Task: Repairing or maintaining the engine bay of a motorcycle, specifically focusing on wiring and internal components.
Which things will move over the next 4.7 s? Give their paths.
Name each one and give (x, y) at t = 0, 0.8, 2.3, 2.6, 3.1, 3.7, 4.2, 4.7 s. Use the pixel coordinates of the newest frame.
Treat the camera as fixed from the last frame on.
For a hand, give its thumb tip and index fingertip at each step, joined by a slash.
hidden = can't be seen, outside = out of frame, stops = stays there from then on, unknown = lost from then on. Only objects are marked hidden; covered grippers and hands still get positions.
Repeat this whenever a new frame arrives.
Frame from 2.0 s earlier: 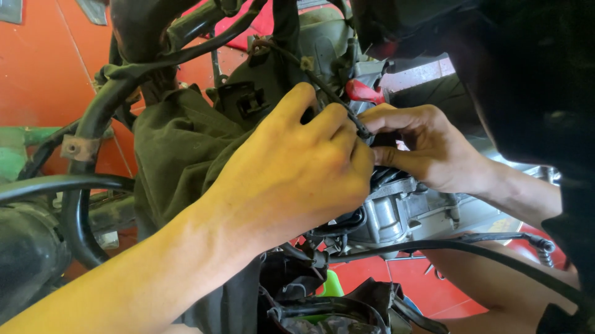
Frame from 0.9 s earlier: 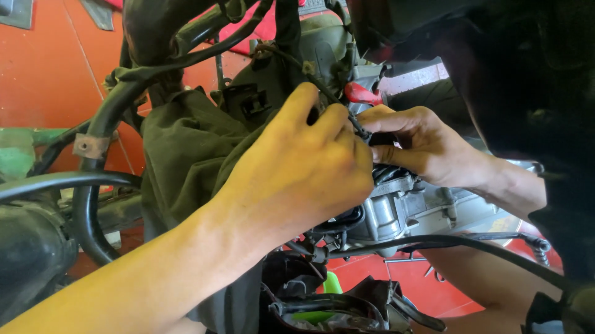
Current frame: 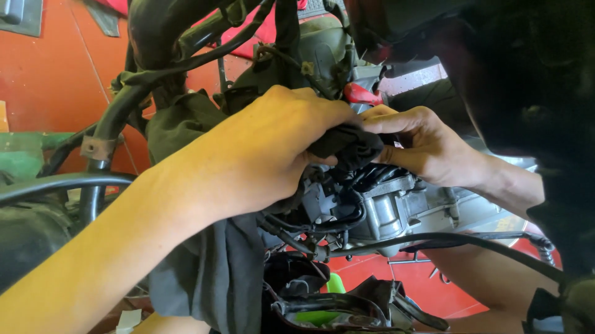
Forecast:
dark olive cloth rag: (218, 227) (251, 167) (199, 167) (199, 167) (202, 169) (200, 169) (204, 168) (205, 166)
left hand: (321, 160)/(358, 130) (272, 105)/(305, 44) (338, 155)/(334, 132) (346, 150)/(335, 129) (343, 155)/(330, 139) (344, 157)/(330, 141) (331, 146)/(336, 136) (328, 144)/(332, 134)
right hand: (369, 161)/(344, 137) (370, 158)/(350, 133) (367, 156)/(348, 136) (365, 158)/(347, 138) (367, 160)/(343, 134) (365, 160)/(346, 136) (371, 157)/(356, 133) (369, 157)/(355, 130)

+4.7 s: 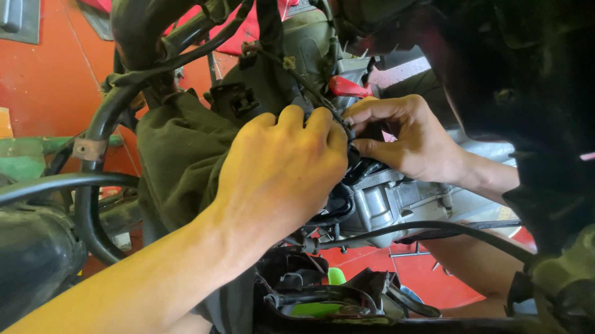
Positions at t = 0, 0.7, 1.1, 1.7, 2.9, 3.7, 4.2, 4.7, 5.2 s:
left hand: (312, 142)/(315, 132) (310, 138)/(312, 123) (308, 139)/(318, 105) (307, 150)/(310, 136) (303, 148)/(310, 140) (320, 145)/(326, 104) (312, 150)/(321, 123) (315, 156)/(342, 118) (329, 149)/(332, 141)
right hand: (356, 153)/(340, 127) (354, 152)/(341, 129) (351, 155)/(342, 127) (352, 138)/(345, 126) (357, 137)/(344, 123) (365, 134)/(344, 126) (366, 136)/(350, 119) (361, 150)/(348, 139) (363, 142)/(350, 128)

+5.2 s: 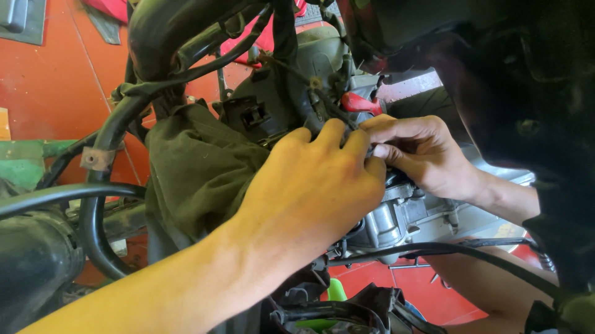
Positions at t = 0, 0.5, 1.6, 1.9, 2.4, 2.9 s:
dark olive cloth rag: (200, 176) (165, 181) (177, 172) (165, 161) (166, 155) (178, 161)
left hand: (348, 164)/(352, 156) (299, 145)/(314, 133) (314, 148)/(322, 129) (312, 150)/(320, 126) (307, 151)/(323, 122) (315, 161)/(338, 130)
right hand: (378, 156)/(366, 141) (371, 153)/(357, 135) (375, 160)/(361, 141) (379, 167)/(362, 134) (391, 170)/(375, 145) (384, 171)/(368, 152)

